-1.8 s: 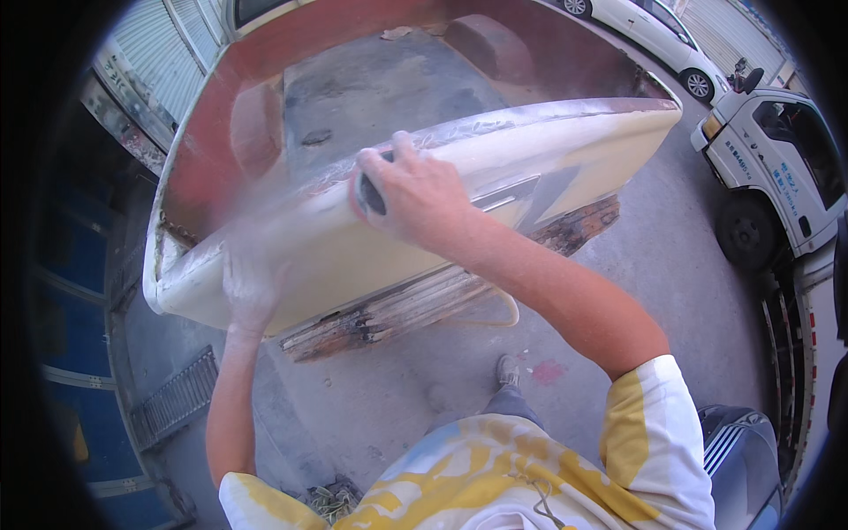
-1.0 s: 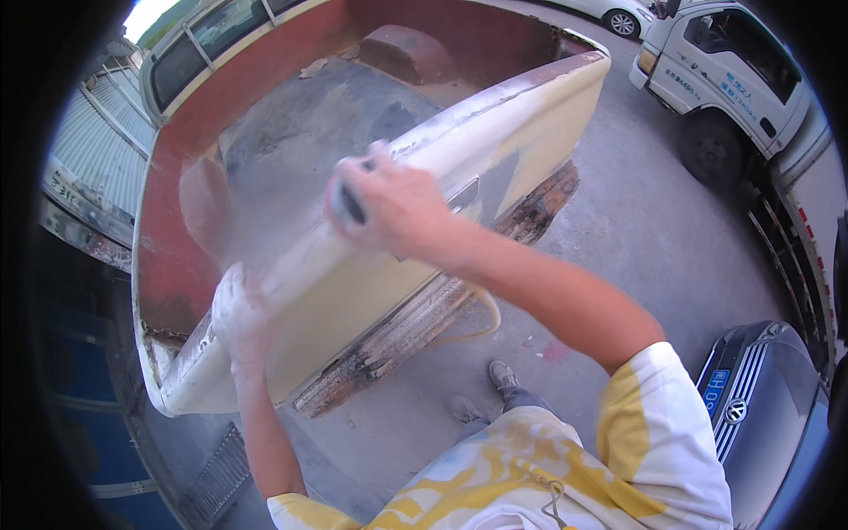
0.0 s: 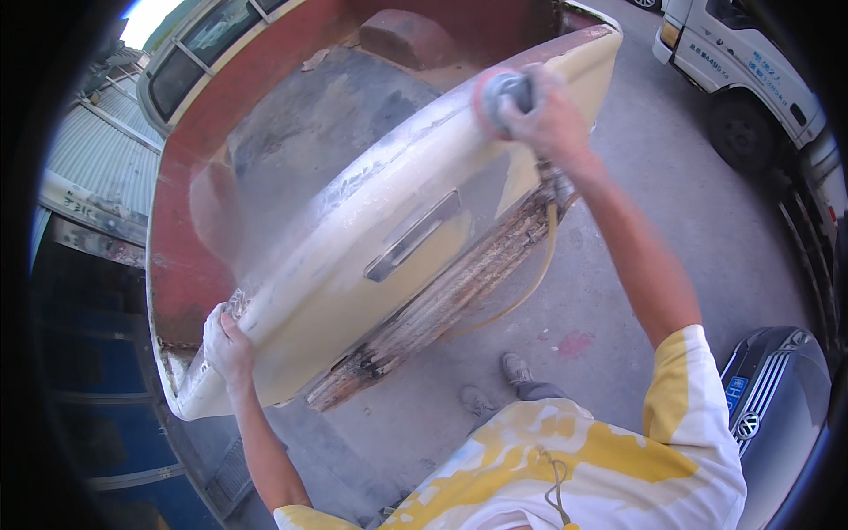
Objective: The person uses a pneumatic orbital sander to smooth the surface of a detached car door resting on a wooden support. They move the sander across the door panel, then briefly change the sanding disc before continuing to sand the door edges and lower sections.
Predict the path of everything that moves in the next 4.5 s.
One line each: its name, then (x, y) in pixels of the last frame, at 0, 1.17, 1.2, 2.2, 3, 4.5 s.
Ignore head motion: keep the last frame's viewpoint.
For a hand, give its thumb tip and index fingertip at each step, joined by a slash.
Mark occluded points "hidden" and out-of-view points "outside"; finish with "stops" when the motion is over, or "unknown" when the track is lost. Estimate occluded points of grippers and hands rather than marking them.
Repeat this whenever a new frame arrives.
pneumatic orbital sander with red pad: (505, 101) (286, 315) (297, 304) (337, 282) (377, 204) (464, 125)
yellow air hose: (537, 282) hidden hidden hidden (431, 355) (546, 295)
left hand: (223, 315)/(220, 305) (239, 408)/(241, 396) (250, 417)/(251, 407) (374, 310)/(359, 290) (446, 276)/(437, 253) (368, 264)/(344, 229)
right hand: (497, 105)/(516, 79) (291, 333)/(283, 315) (301, 314)/(298, 292) (330, 292)/(363, 274) (364, 231)/(382, 196) (462, 122)/(474, 90)

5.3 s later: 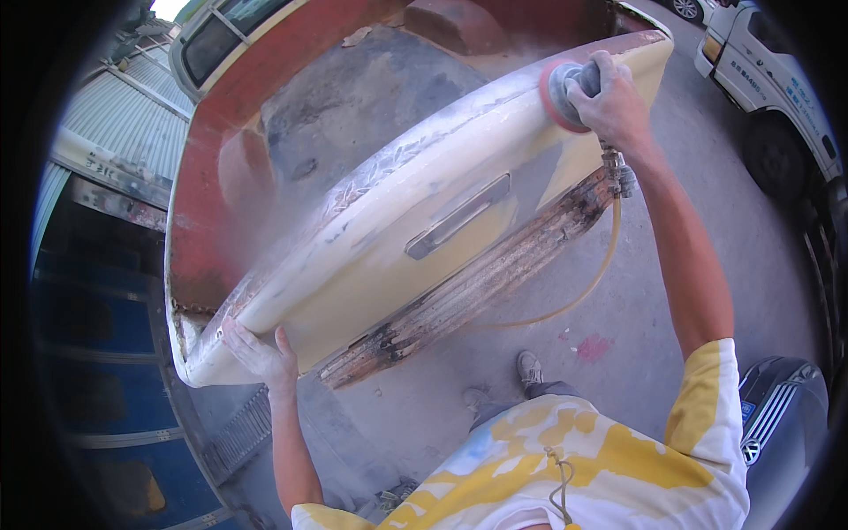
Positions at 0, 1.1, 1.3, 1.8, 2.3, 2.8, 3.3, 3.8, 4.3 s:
pneumatic orbital sander with red pad: (572, 93) (388, 182) (500, 114) (435, 185) (459, 184) (417, 219) (424, 218) (372, 250) (363, 264)
yellow air hose: (592, 285) (550, 288) (541, 288) (483, 322) (425, 352) (365, 389) (360, 379) (346, 397) (340, 399)
right hand: (560, 83)/(580, 61) (393, 197)/(403, 168) (495, 121)/(516, 98) (425, 200)/(458, 171) (449, 190)/(489, 184) (421, 222)/(447, 228) (415, 229)/(443, 234) (367, 261)/(400, 260) (352, 282)/(386, 276)

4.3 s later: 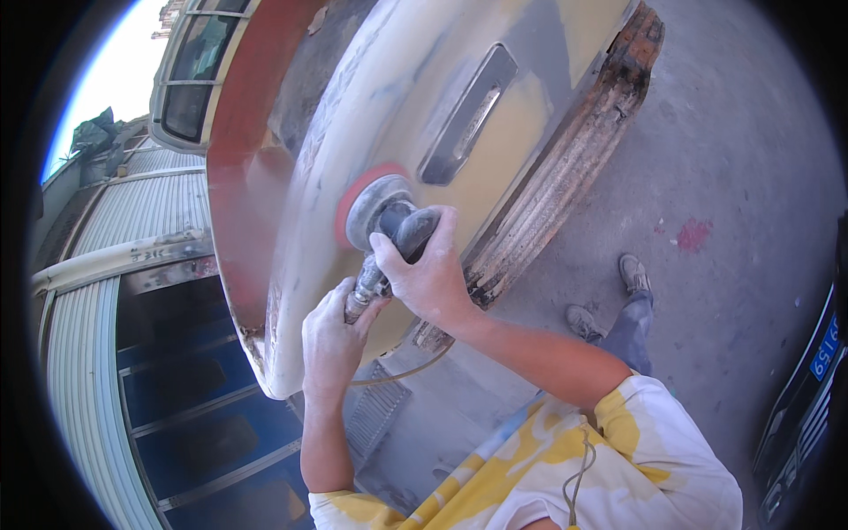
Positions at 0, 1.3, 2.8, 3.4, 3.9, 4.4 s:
pneumatic orbital sander with red pad: (386, 219) (387, 218) (418, 219) stops
yellow air hose: (404, 374) (407, 374) hidden hidden (441, 354) (441, 353)
left hand: (385, 305)/(356, 286) (391, 302)/(363, 280) (443, 285)/(429, 267) stops
right hand: (377, 243)/(417, 222) (372, 248)/(413, 214) (412, 249)/(449, 213) (414, 250)/(452, 216) stops

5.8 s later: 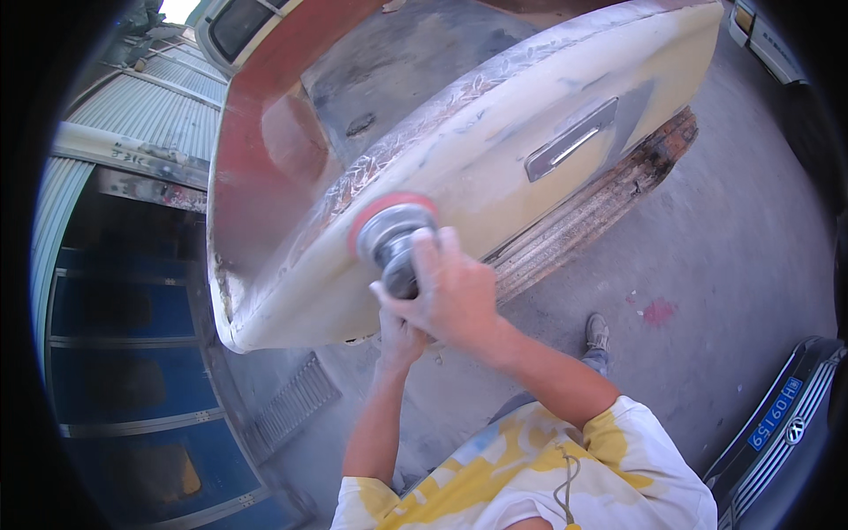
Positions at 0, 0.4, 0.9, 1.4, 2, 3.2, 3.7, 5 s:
pneumatic orbital sander with red pad: (396, 244) (516, 143) (420, 197) (329, 272) (371, 269) (450, 201) (459, 210) (469, 212)
yellow air hose: hidden hidden hidden hidden hidden (378, 372) hidden (417, 356)
left hand: (437, 293)/(422, 269) (530, 232)/(511, 224) (453, 279)/(449, 266) (369, 325)/(382, 310) (389, 315)/(379, 291) (433, 278)/(406, 252) (456, 278)/(434, 256) (465, 274)/(438, 260)
right hand: (389, 284)/(426, 236) (495, 179)/(544, 148) (394, 245)/(439, 196) (316, 321)/(331, 273) (350, 301)/(385, 274) (435, 218)/(475, 212) (446, 231)/(486, 219) (464, 217)/(501, 215)

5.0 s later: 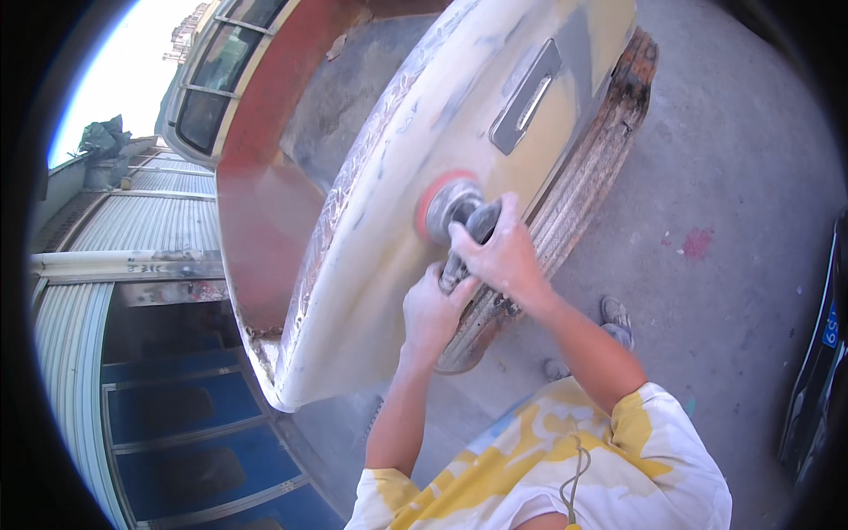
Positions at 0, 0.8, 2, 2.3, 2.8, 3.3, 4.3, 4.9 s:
pneumatic orbital sander with red pad: (458, 215) (466, 196) (439, 243) (386, 331) (428, 272) (471, 213) (365, 320) (417, 213)
yellow air hose: (453, 371) (453, 370) (441, 383) (423, 411) (431, 396) (420, 403) (396, 419) (405, 397)
left hand: (477, 276)/(449, 272) (483, 268)/(459, 266) (453, 309)/(428, 296) (414, 368)/(395, 354) (442, 333)/(421, 321) (484, 281)/(464, 270) (384, 382)/(353, 365) (425, 305)/(383, 290)
right hand: (452, 221)/(490, 206) (459, 215)/(499, 202) (430, 262)/(472, 243) (376, 358)/(410, 321) (413, 297)/(454, 276) (462, 230)/(500, 212) (358, 345)/(388, 315) (411, 233)/(445, 220)

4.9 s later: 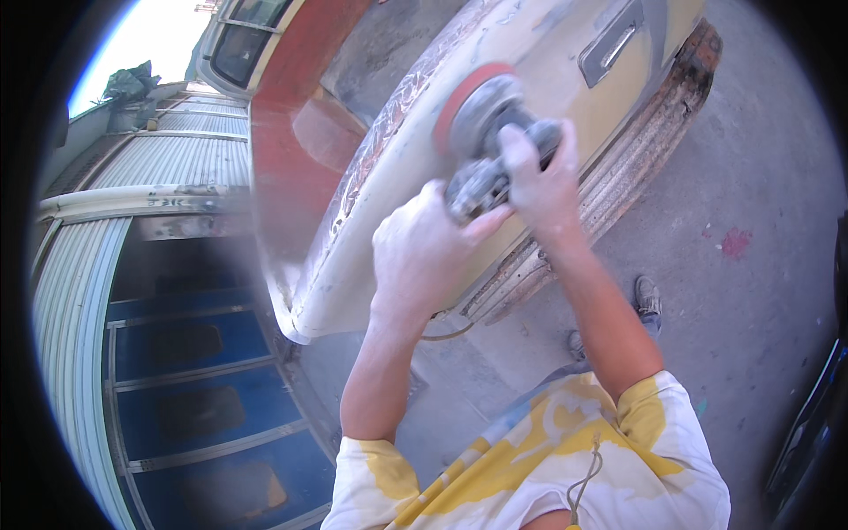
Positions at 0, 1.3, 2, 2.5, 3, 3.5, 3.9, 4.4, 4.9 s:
pneumatic orbital sander with red pad: (493, 126) (449, 197) (408, 257) (435, 189) (509, 124) (361, 285) (483, 167) (458, 217) (508, 173)
yellow air hose: (450, 334) (472, 326) hidden hidden hidden hidden (486, 319) (479, 332) (478, 333)
left hand: (487, 230)/(438, 209) (477, 251)/(453, 235) (424, 277)/(421, 259) (461, 248)/(466, 227) (537, 210)/(503, 181) (439, 304)/(424, 289) (512, 233)/(486, 220) (487, 273)/(465, 256) (511, 247)/(487, 237)
right hand: (490, 140)/(523, 138) (440, 234)/(480, 187) (402, 292)/(425, 249) (418, 237)/(464, 192) (484, 159)/(534, 132) (360, 327)/(369, 291) (466, 201)/(511, 170) (450, 245)/(490, 211) (496, 192)/(542, 181)

